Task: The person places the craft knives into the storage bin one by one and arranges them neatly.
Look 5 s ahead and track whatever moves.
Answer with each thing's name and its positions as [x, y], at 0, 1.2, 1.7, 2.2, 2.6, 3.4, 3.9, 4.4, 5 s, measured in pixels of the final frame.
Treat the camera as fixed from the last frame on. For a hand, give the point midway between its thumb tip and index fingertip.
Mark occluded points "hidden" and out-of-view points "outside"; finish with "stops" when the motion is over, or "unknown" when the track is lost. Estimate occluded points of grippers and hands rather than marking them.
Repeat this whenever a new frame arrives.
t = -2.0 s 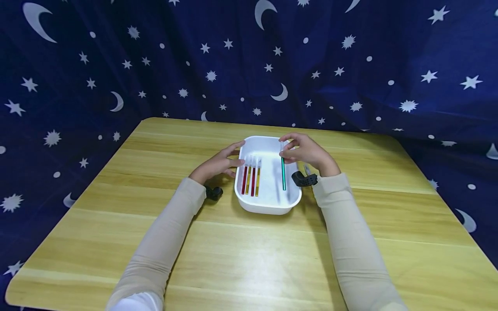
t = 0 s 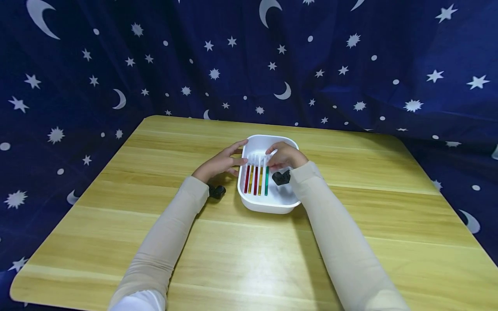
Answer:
right hand: [272, 162] [269, 153] [271, 149] [279, 141] [286, 138] [311, 130] [318, 134] [320, 143] [320, 156]

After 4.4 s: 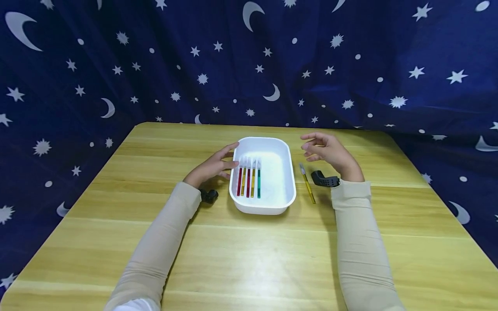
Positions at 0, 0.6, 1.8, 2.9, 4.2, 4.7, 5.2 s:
gold craft knife with clear cap: [308, 185] [308, 185] [308, 186] [308, 183] [302, 165] [293, 165] [282, 168]
right hand: [308, 142] [309, 155] [307, 168] [307, 165] [308, 144] [298, 143] [286, 146]

